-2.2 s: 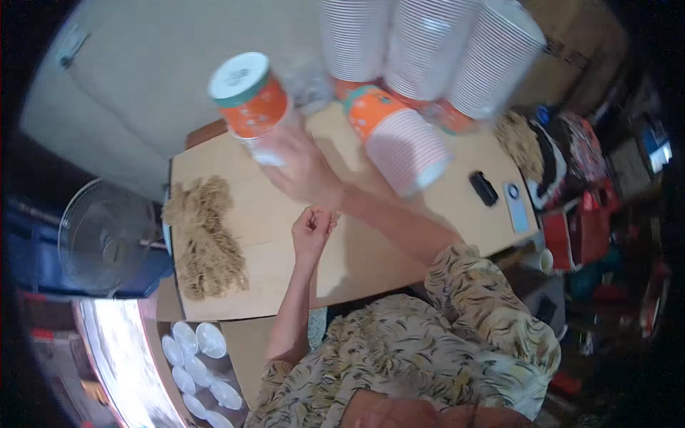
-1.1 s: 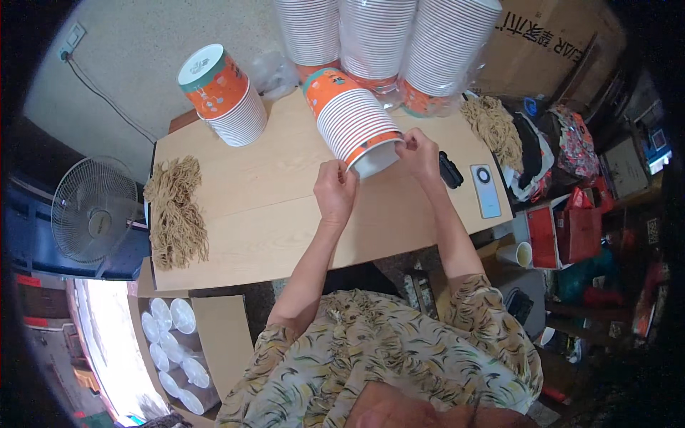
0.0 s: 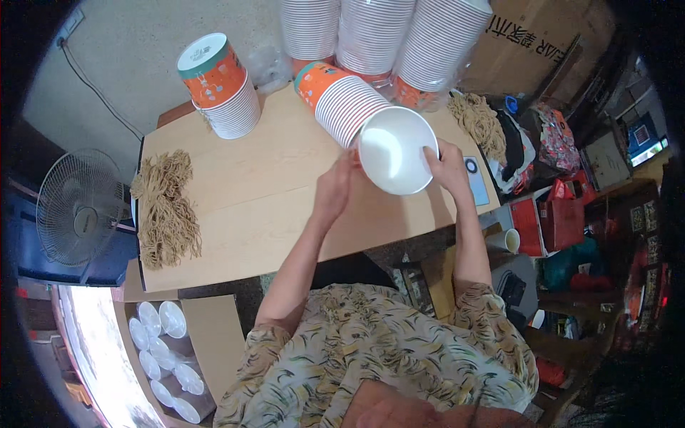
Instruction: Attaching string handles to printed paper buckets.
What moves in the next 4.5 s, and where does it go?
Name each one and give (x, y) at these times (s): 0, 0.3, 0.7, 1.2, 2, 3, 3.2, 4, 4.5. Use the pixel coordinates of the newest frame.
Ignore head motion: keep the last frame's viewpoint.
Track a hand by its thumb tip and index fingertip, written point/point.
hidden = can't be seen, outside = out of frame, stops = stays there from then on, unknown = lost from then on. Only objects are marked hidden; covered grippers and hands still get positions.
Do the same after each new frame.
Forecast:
orange printed paper bucket: (396, 150) (351, 188) (299, 205) (287, 201) (284, 200) (264, 182) (255, 189) (245, 190) (245, 190)
piece of tan string: hidden hidden hidden hidden hidden hidden hidden (193, 234) (231, 235)
left hand: (353, 160)/(346, 146) (293, 186)/(306, 177) (270, 222)/(281, 221) (247, 209)/(263, 206) (259, 207)/(268, 204) (275, 223)/(274, 213) (264, 230)/(265, 221) (201, 235)/(198, 234) (256, 264)/(256, 264)
right hand: (428, 148)/(424, 149) (387, 171)/(390, 169) (317, 242)/(311, 174) (290, 216)/(301, 162) (280, 219)/(275, 190) (301, 214)/(303, 169) (300, 229)/(302, 194) (295, 241)/(291, 235) (279, 248)/(274, 241)

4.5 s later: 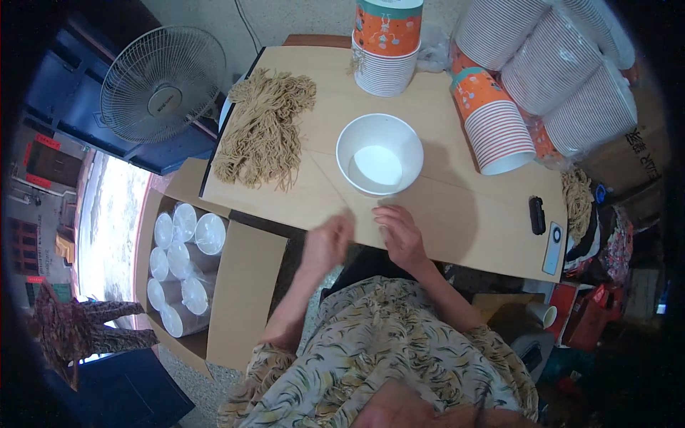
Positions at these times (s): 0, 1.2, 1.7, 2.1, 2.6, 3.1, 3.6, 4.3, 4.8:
orange printed paper bucket: (380, 155) (380, 155) (380, 155) (377, 158) (386, 184) (389, 186) (373, 156) stops
piece of tan string: (333, 188) (391, 233) (395, 230) (399, 221) (390, 220) (390, 222) (399, 222) (407, 208) (403, 213)
left hand: (346, 229)/(345, 229) (386, 236)/(382, 233) (387, 235)/(384, 232) (357, 198)/(362, 189) (366, 230)/(373, 217) (370, 231)/(375, 220) (364, 200)/(366, 185) (392, 204)/(393, 224) (390, 212)/(391, 219)
right hand: (381, 226)/(380, 217) (402, 238)/(399, 235) (409, 225)/(409, 225) (425, 203)/(426, 203) (397, 216)/(399, 218) (397, 216)/(399, 218) (424, 194)/(421, 199) (420, 203)/(418, 205) (418, 208)/(416, 213)

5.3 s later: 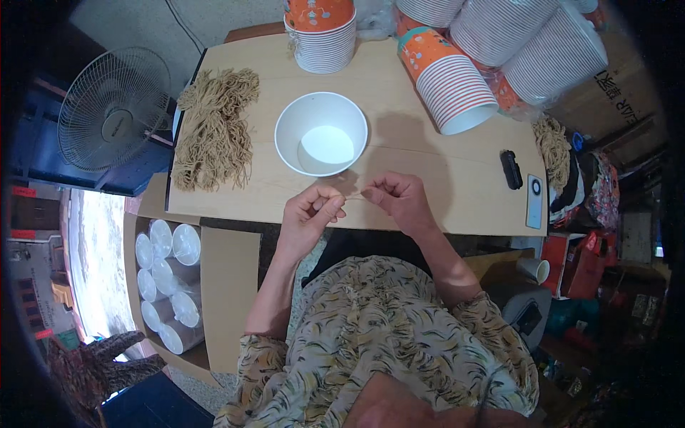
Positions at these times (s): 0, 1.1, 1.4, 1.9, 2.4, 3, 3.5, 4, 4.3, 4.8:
orange printed paper bucket: (321, 134) (338, 157) (337, 156) (339, 152) (323, 140) (319, 132) (320, 126) stops
piece of tan string: (353, 195) (350, 192) (350, 192) (348, 189) (356, 180) (356, 186) (360, 169) (374, 169) stops
left hand: (339, 199)/(340, 200) (333, 205)/(333, 195) (335, 205)/(335, 193) (338, 203)/(340, 190) (338, 187)/(346, 175) (328, 177)/(335, 166) (343, 169)/(349, 144) (364, 165)/(362, 181) stops
right hand: (365, 190)/(366, 192) (355, 185)/(358, 188) (355, 185)/(359, 189) (353, 188)/(360, 188) (360, 180)/(361, 181) (365, 199)/(369, 201) (371, 199)/(379, 197) (393, 156)/(381, 152) (380, 186)/(384, 168) (380, 174)/(383, 171)

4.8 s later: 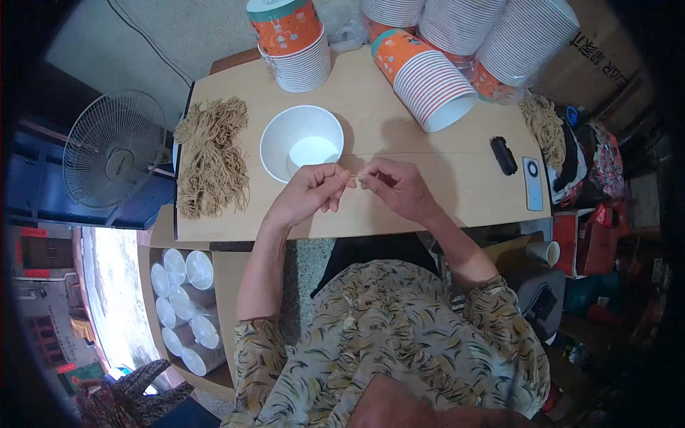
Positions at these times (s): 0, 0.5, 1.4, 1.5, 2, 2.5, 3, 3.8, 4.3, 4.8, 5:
piece of tan string: (355, 179) (357, 176) (337, 179) (339, 179) (335, 182) (340, 181) (345, 185) stops
left hand: (346, 174)/(350, 188) (347, 186)/(353, 184) (332, 187)/(330, 180) (333, 188)/(331, 180) (327, 183)/(327, 179) (333, 185)/(335, 178) (340, 189)/(341, 182) (341, 192)/(343, 188) stops
right hand: (364, 182)/(367, 178) (363, 170)/(364, 172) (340, 175)/(342, 179) (341, 175)/(344, 179) (344, 189)/(344, 179) (348, 183)/(350, 179) (349, 182)/(348, 184) (349, 188)/(348, 187) (349, 187)/(354, 189) (353, 178)/(355, 187) (351, 184)/(347, 188)

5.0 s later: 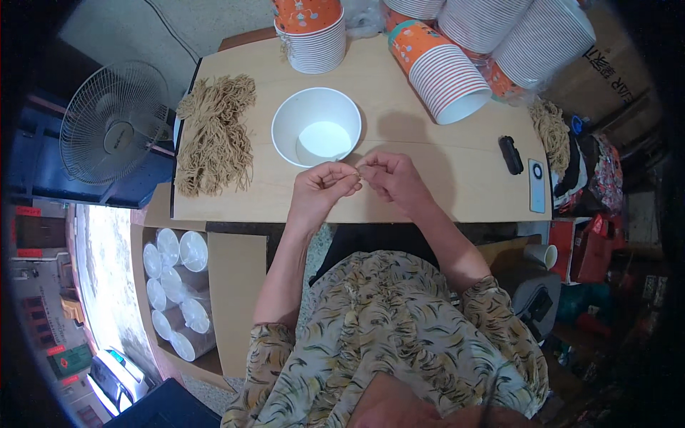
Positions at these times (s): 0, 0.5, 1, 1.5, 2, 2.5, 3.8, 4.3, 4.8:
piece of tan string: (358, 171) (356, 179) (356, 178) (353, 177) (357, 175) (362, 163) (398, 155) (377, 133) (371, 141)
left hand: (353, 178)/(354, 173) (352, 183)/(350, 179) (349, 182)/(347, 177) (349, 180)/(349, 177) (349, 179)/(348, 176) (352, 176)/(355, 170) (338, 182)/(333, 159) (359, 160)/(362, 146) (385, 211)/(387, 205)
right hand: (363, 168)/(359, 171) (361, 179)/(357, 178) (361, 176)/(361, 179) (357, 176)/(354, 175) (364, 170)/(362, 172) (370, 155)/(368, 159) (435, 149)/(431, 156) (401, 142)/(390, 148) (396, 153)/(384, 158)

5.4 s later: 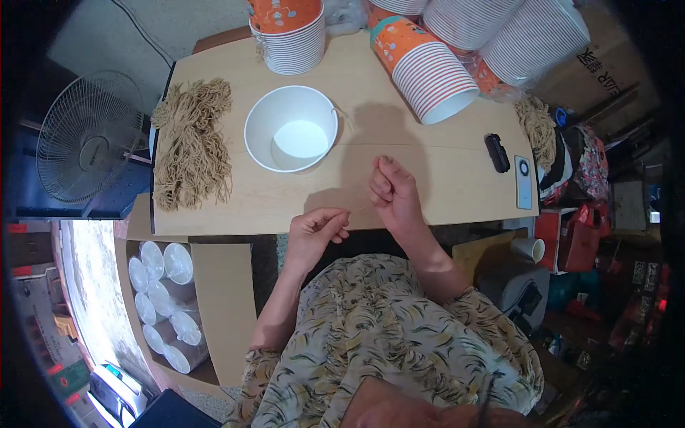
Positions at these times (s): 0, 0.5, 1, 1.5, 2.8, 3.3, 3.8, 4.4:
orange printed paper bucket: (291, 129) (291, 129) (291, 129) (291, 129) (288, 113) (318, 119) (318, 121) (304, 127)
piece of tan string: (362, 177) (342, 165) (340, 175) (375, 112) (316, 105) (340, 110) (340, 108) (311, 112)
left hand: (344, 219)/(346, 210) (344, 224)/(345, 219) (330, 213)/(332, 207) (253, 166)/(255, 151) (291, 173)/(295, 160) (295, 185)/(301, 166) (293, 184)/(303, 170) (299, 189)/(305, 170)
right hand: (386, 160)/(377, 165) (356, 209)/(348, 202) (348, 212)/(348, 212) (412, 117)/(411, 117) (341, 154)/(345, 154) (335, 160)/(339, 162) (332, 165)/(338, 165) (329, 162)/(332, 162)

